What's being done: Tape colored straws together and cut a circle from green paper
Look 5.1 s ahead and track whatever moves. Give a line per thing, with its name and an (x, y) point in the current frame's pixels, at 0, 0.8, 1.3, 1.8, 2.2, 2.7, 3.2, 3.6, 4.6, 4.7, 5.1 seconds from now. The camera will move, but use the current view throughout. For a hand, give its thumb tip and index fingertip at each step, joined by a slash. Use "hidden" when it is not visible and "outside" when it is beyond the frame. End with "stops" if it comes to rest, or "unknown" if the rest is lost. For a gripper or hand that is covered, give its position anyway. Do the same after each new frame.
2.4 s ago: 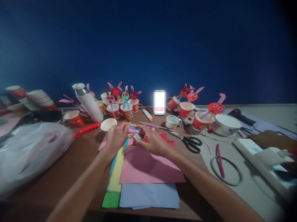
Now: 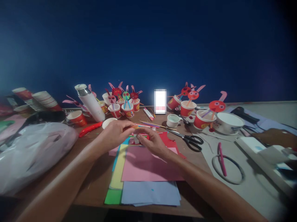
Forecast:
clear tape roll: (137, 139) (140, 147) (139, 145) (140, 144) (141, 146) stops
yellow straws: (133, 128) (135, 132) hidden hidden hidden hidden (131, 135) (125, 139) (119, 140) stops
left hand: (134, 129)/(137, 130) (133, 131)/(138, 130) (134, 131)/(138, 130) (134, 132)/(138, 132) (134, 133)/(140, 131) (136, 135)/(141, 130) (134, 132)/(137, 128) (135, 136)/(134, 138) (133, 136)/(129, 142) stops
right hand: (138, 136)/(134, 131) (138, 134)/(136, 137) (138, 134)/(135, 136) (139, 133)/(137, 137) (139, 133)/(136, 133) (140, 131)/(138, 137) (138, 132)/(136, 137) (136, 135)/(134, 140) stops

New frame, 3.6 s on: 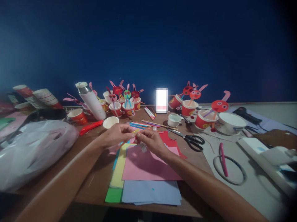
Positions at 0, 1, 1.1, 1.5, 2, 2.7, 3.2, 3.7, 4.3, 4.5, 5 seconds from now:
yellow straws: (126, 138) (120, 139) (120, 139) (119, 138) (126, 134) (131, 135) (127, 141) (122, 148) (123, 144) (121, 143) (120, 143)
left hand: (136, 135)/(135, 137) (134, 135)/(130, 141) (133, 135)/(129, 141) (132, 134)/(130, 140) (133, 133)/(129, 140) (134, 134)/(133, 137) (136, 139)/(138, 135) (135, 139)/(134, 142) (135, 137)/(132, 141) (134, 136)/(130, 140) (131, 136)/(128, 139)

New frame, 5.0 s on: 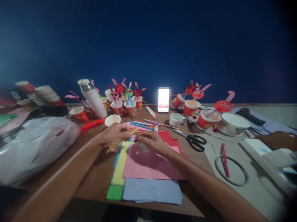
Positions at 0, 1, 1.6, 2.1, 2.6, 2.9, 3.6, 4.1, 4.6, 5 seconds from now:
yellow straws: (122, 141) hidden hidden (129, 140) (129, 139) (128, 139) (128, 140) (130, 139) (132, 140) (134, 141)
left hand: (133, 134)/(130, 137) (133, 134)/(131, 137) (137, 141)/(140, 136) (138, 138)/(139, 137) (136, 138)/(137, 137) (136, 137)/(136, 137) (135, 138)/(136, 137) (135, 136)/(137, 135) (136, 138)/(139, 136) (136, 138)/(140, 135)
right hand: (139, 138)/(136, 141) (139, 136)/(137, 140) (141, 132)/(140, 139) (139, 136)/(136, 141) (139, 139)/(137, 139) (139, 141)/(137, 140) (139, 141)/(136, 141) (139, 139)/(138, 140) stops

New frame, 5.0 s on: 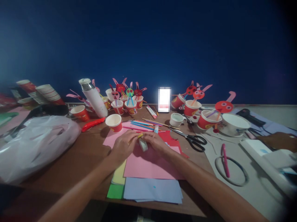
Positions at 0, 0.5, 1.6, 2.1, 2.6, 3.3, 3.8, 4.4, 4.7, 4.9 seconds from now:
clear tape roll: (143, 144) (141, 147) (141, 147) (141, 149) (142, 143) (139, 135) (128, 129) stops
yellow straws: (135, 141) (133, 144) (130, 144) (129, 149) (128, 153) (132, 152) (130, 148) (126, 143) (129, 142) (130, 143)
right hand: (141, 138)/(139, 139) (138, 141)/(137, 134) (139, 145)/(136, 130) (141, 150)/(135, 129) (143, 147)/(136, 128) (142, 138)/(136, 135) (149, 126)/(147, 123) (156, 128)/(154, 129) (158, 128)/(156, 129) (159, 130)/(156, 130)

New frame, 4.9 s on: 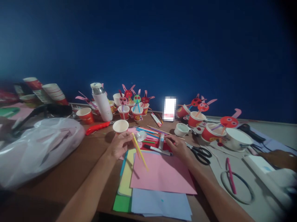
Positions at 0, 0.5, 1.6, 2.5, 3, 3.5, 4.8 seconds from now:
clear tape roll: (141, 136) (141, 136) (141, 136) (141, 136) (141, 136) (141, 136) (145, 141)
yellow straws: (140, 151) (143, 157) (140, 153) (137, 153) (138, 155) (138, 155) (143, 156)
black-handled scissors: (194, 149) (194, 149) (194, 149) (194, 149) (194, 149) (206, 157) (161, 161)
right hand: (167, 139)/(164, 139) (166, 142)/(163, 141) (186, 132)/(183, 131) (202, 151)/(195, 146) (202, 153)/(195, 146) (209, 156)/(201, 152) (168, 165)/(161, 170)

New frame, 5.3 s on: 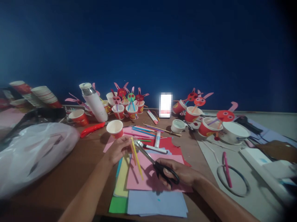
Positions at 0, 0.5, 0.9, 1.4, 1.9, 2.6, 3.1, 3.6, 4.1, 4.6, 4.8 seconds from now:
clear tape roll: (138, 144) (141, 144) (143, 145) (146, 147) (146, 148) (147, 148) (147, 148) (147, 148) (143, 144) stops
yellow straws: (137, 158) (140, 160) (142, 161) (147, 161) (148, 162) (148, 162) (149, 162) (149, 163) (147, 159) (145, 157) (144, 156)
black-handled scissors: (156, 165) (155, 164) (153, 162) (152, 163) (153, 163) (153, 164) (154, 163) (154, 164) (165, 162) (180, 148) (182, 147)
left hand: (133, 141)/(132, 142) (134, 141)/(133, 143) (135, 142)/(132, 144) (138, 144)/(137, 145) (139, 145)/(137, 146) (139, 145)/(137, 146) (139, 145)/(137, 146) (139, 146)/(137, 147) (137, 143)/(134, 145) (136, 142)/(133, 143) (135, 141)/(132, 144)
right hand: (163, 171)/(157, 173) (160, 169)/(155, 172) (158, 170)/(152, 170) (154, 170)/(153, 168) (153, 170)/(153, 168) (152, 170)/(152, 168) (153, 171)/(154, 168) (152, 170)/(153, 168) (170, 169)/(162, 161) (187, 154)/(178, 146) (191, 152)/(183, 145)

